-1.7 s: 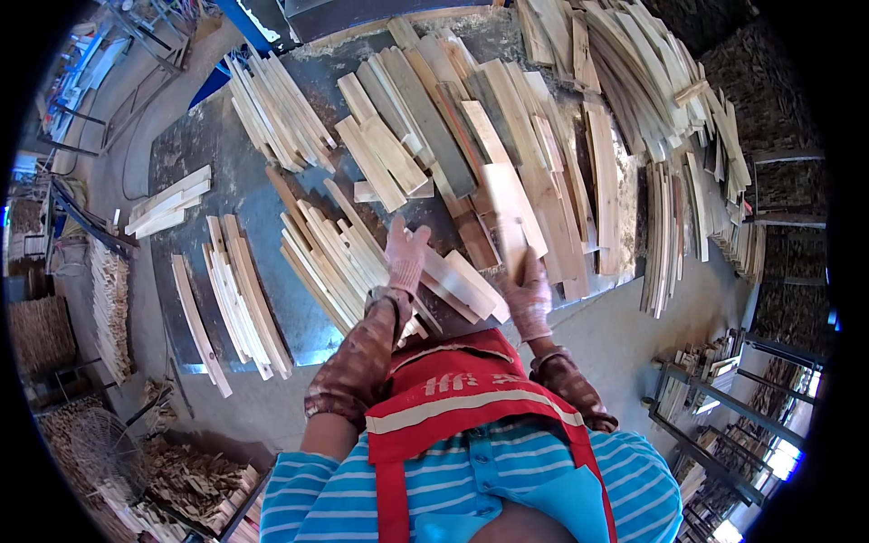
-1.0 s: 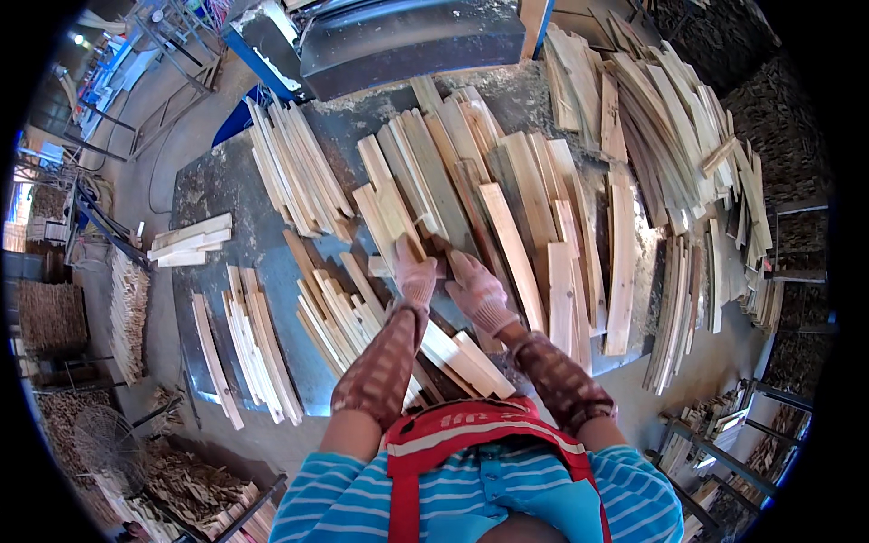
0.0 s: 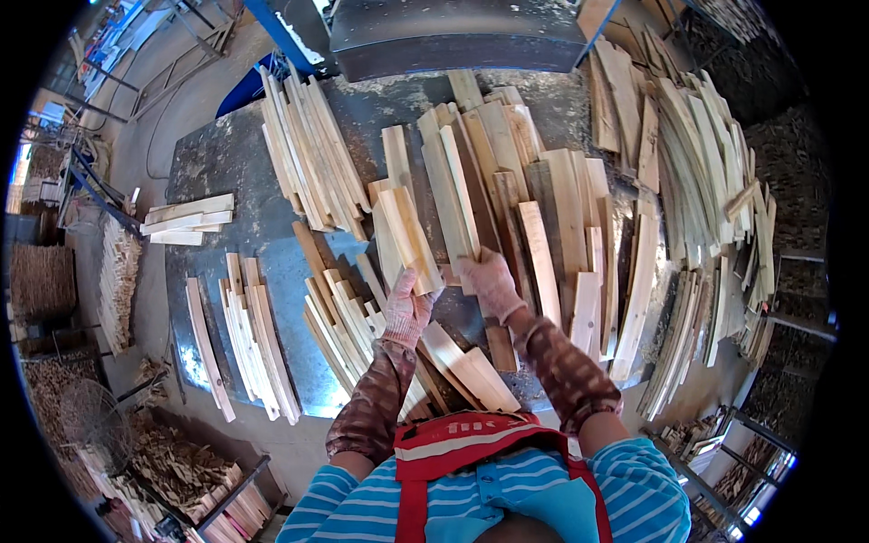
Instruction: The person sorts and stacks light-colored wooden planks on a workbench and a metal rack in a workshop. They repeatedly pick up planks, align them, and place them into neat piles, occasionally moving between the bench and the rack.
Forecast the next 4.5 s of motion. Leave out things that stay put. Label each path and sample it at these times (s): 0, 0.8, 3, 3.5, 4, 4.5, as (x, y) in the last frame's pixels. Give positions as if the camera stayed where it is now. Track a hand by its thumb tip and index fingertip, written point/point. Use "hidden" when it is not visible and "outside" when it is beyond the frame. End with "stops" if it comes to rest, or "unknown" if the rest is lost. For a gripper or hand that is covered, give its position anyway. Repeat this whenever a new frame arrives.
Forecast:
short yellowish planks: (409, 240) (421, 304) (309, 374) (300, 358) (327, 364) (321, 362)
pair of pale grey-beige planks: (452, 197) (477, 280) (321, 360) (311, 335) (340, 356) (322, 346)
left hand: (410, 268)/(419, 259) (440, 344)/(451, 322) (315, 369)/(317, 360) (320, 370)/(315, 352) (337, 368)/(338, 367) (331, 366)/(322, 356)
right hand: (457, 263)/(457, 258) (512, 337)/(499, 323) (422, 245)/(433, 220) (340, 399)/(347, 347) (418, 374)/(424, 339) (403, 371)/(420, 353)

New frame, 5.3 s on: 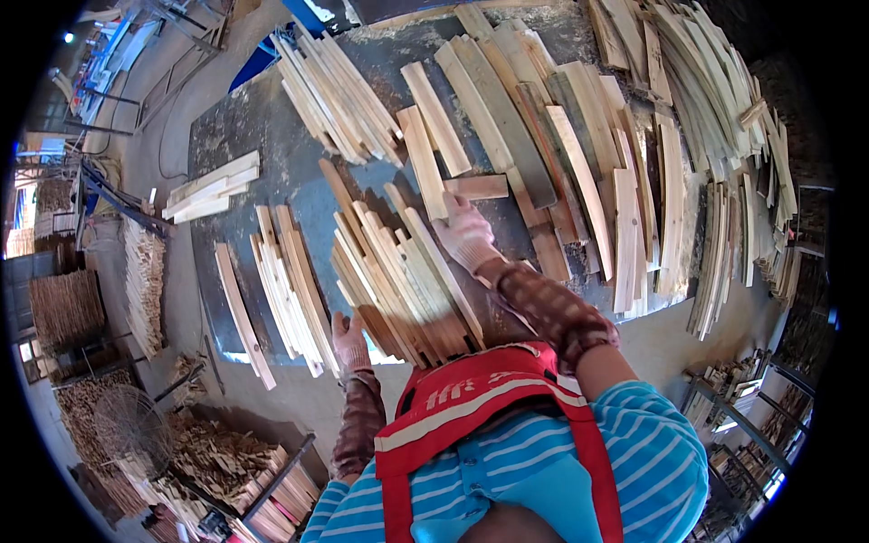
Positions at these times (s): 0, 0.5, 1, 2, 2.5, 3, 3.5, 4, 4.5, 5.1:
short tan plank: (422, 163) (424, 166) (423, 160) (439, 180) (486, 176) (622, 195) (681, 255) (673, 278) (682, 272) (690, 248)
short cream planks: (436, 118) (436, 118) (427, 106) (469, 172) (531, 197) (633, 201) (693, 261) (684, 277) (691, 272) (699, 252)
bunch of short pinkish planks: (503, 282) (503, 282) (503, 282) (503, 282) (503, 282) (503, 282) (503, 282) (498, 285) (494, 263) (467, 260)
left hand: (356, 315)/(340, 311) (436, 211)/(418, 193) (450, 195)/(413, 171) (436, 189)/(436, 178) (488, 214)/(498, 203) (600, 269)/(591, 226) (652, 319)/(653, 297) (508, 291)/(480, 291) (510, 275)/(467, 273) (485, 272)/(476, 267)
right hand: (434, 223)/(448, 193) (464, 196)/(468, 183) (437, 134)/(450, 113) (486, 217)/(479, 195) (531, 232)/(523, 233) (628, 243)/(639, 220) (676, 269)/(680, 256) (668, 277)/(676, 264) (679, 275)/(684, 267) (685, 269)/(703, 259)

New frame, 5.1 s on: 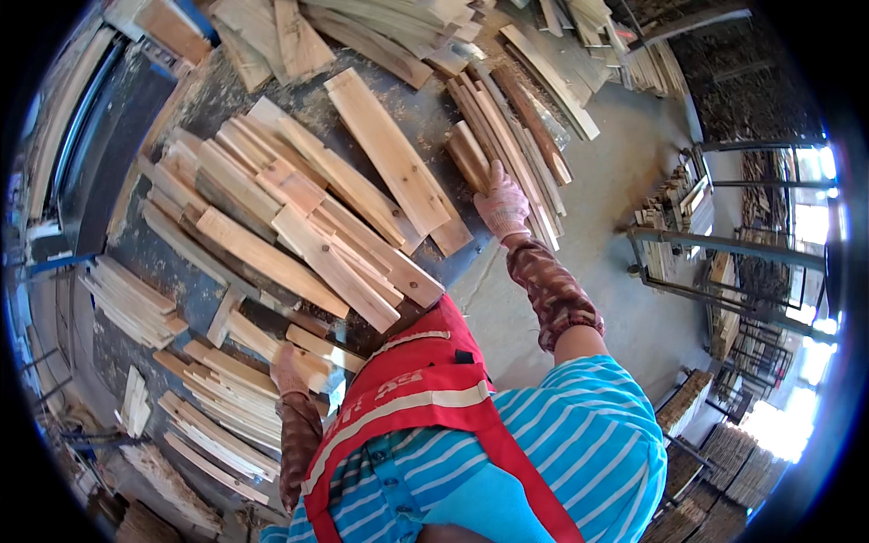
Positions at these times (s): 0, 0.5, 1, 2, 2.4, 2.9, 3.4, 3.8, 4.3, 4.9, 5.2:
short tan plank: (470, 170) (484, 172) (476, 200) stops
short cream planks: (482, 166) (496, 164) (491, 190) stops
bunch of short pinkish planks: (274, 349) (265, 344) (276, 341) (277, 258) (434, 171) (467, 191) (487, 197) stops
slim light plank: hidden hidden hidden hidden (335, 174) (335, 174) (335, 174) (337, 178) (306, 191) (222, 319) (207, 423)
long pale plank with dark knots: hidden hidden hidden hidden hidden (301, 146) (301, 146) (301, 146) (322, 170) (324, 166) (348, 149)
left hand: (295, 344)/(291, 343) (274, 343)/(268, 349) (276, 350)/(287, 344) (284, 307)/(296, 280) (412, 218)/(393, 202) (424, 174)/(367, 158) (408, 180)/(396, 177) (384, 218)/(376, 202) (346, 221)/(338, 210) (224, 340)/(227, 301) (231, 437)/(212, 418)
right hand: (480, 194)/(498, 165) (492, 186)/(500, 162) (378, 307)/(358, 290) (301, 324)/(314, 270) (448, 227)/(458, 190) (481, 247)/(488, 202) (512, 244)/(523, 247) (439, 221)/(439, 208) (382, 233)/(386, 196) (372, 231)/(379, 202) (399, 192)/(399, 190)

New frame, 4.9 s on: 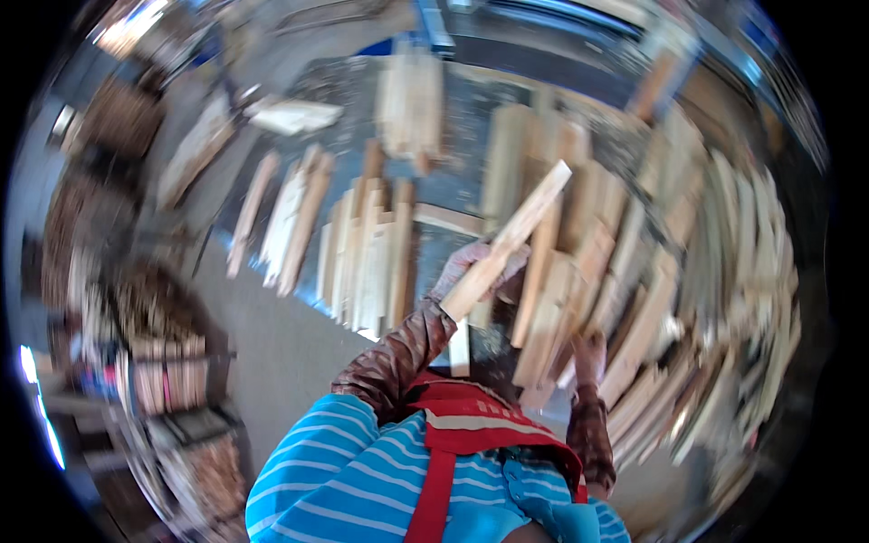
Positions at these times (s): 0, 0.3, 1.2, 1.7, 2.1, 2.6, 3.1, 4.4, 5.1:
slim light plank: (506, 242) (348, 223) (309, 229) stops
long pale plank with dark knots: (618, 278) (626, 288) (609, 283) (482, 239) (488, 243) (485, 243) (472, 238) (441, 178) (393, 94)
long light plank: hidden hidden hidden (576, 225) (573, 248) (579, 247) (568, 248) (420, 140) (397, 100)
long wide peach plank: hidden hidden hidden hidden hidden hidden hidden (567, 257) (529, 193)
left hand: (488, 248)/(511, 237) (342, 254)/(348, 226) (312, 259)/(300, 234) (465, 274)/(476, 270) (476, 276)/(487, 278) (476, 276)/(491, 276) (461, 269)/(478, 269) (438, 203)/(436, 193) (398, 100)/(393, 99)
right hand: (574, 334)/(591, 327) (598, 339)/(600, 337) (589, 347)/(589, 340) (483, 305)/(494, 297) (555, 326)/(559, 326) (564, 319)/(569, 322) (538, 326)/(562, 316) (530, 335)/(550, 326) (534, 274)/(546, 264)

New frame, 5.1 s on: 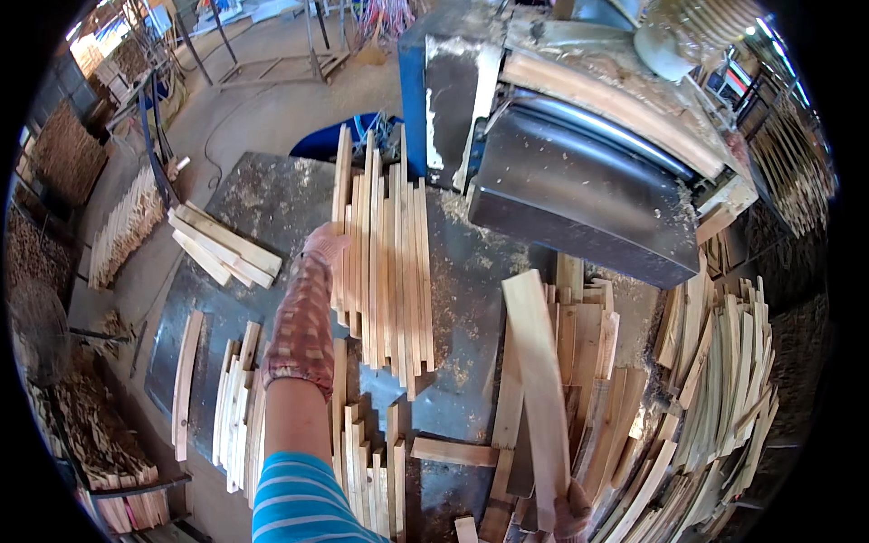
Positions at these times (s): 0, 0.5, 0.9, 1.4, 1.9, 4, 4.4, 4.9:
long wide peach plank: (540, 394) (482, 381) (358, 349) (321, 230) (325, 210) (315, 250) stops
long pinkish plank with two knots: hidden hidden hidden hidden hidden (598, 436) (596, 429) (595, 454)
left hand: (349, 236)/(341, 230) (351, 340)/(361, 305) (373, 407)/(375, 391) (328, 264)/(320, 262) (316, 256)/(319, 248) (470, 505)/(466, 487) (472, 517)/(468, 501) (453, 504)/(451, 492)
right hand: (554, 498)/(564, 480) (496, 457)/(498, 436) (475, 500)/(472, 486) (499, 508)/(497, 499) (498, 523)/(504, 510) (577, 467)/(593, 457) (560, 475)/(586, 460) (590, 469)/(592, 464)

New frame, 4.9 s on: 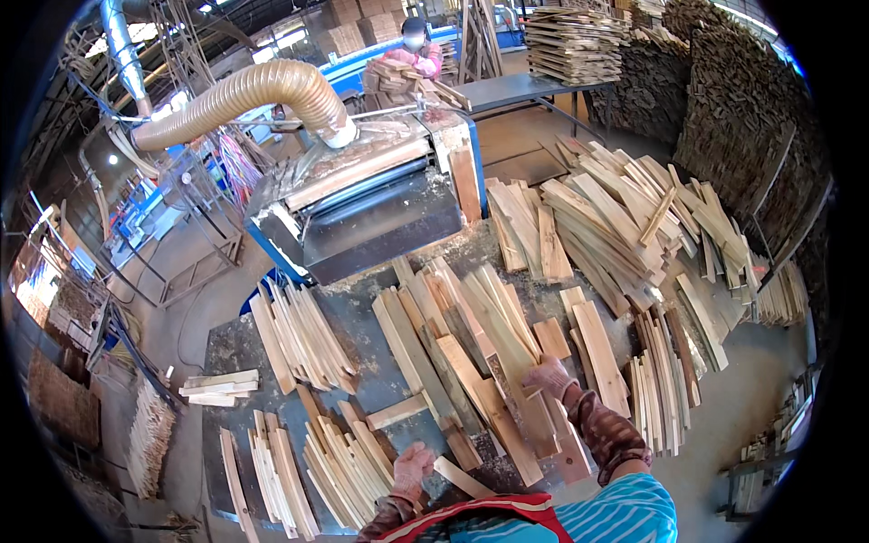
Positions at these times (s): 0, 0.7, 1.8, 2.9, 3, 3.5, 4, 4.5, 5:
long pinkish plank with two knots: (516, 360) (452, 333) (481, 381) (484, 363) (487, 362) (485, 365) (512, 392) (530, 370) (539, 404)
wide tan plank with a knot: hidden (447, 353) (446, 338) (424, 343) (434, 339) (454, 355) (501, 387) (520, 361) (530, 388)
greenish-beige plank: hidden hidden hidden hidden hidden (466, 340) (498, 345) (520, 312) (542, 329)
left hand: (427, 450)/(424, 444) (457, 398)/(456, 396) (455, 391)/(454, 391) (430, 389)/(433, 376) (441, 381)/(443, 369) (473, 389)/(466, 382) (507, 425)/(500, 390) (522, 414)/(496, 367) (501, 384)/(496, 356)
right hand: (520, 372)/(527, 370) (480, 397)/(491, 363) (489, 388)/(485, 391) (476, 369)/(482, 359) (483, 367)/(482, 361) (492, 370)/(484, 361) (505, 388)/(489, 386) (535, 376)/(506, 364) (561, 375)/(522, 361)

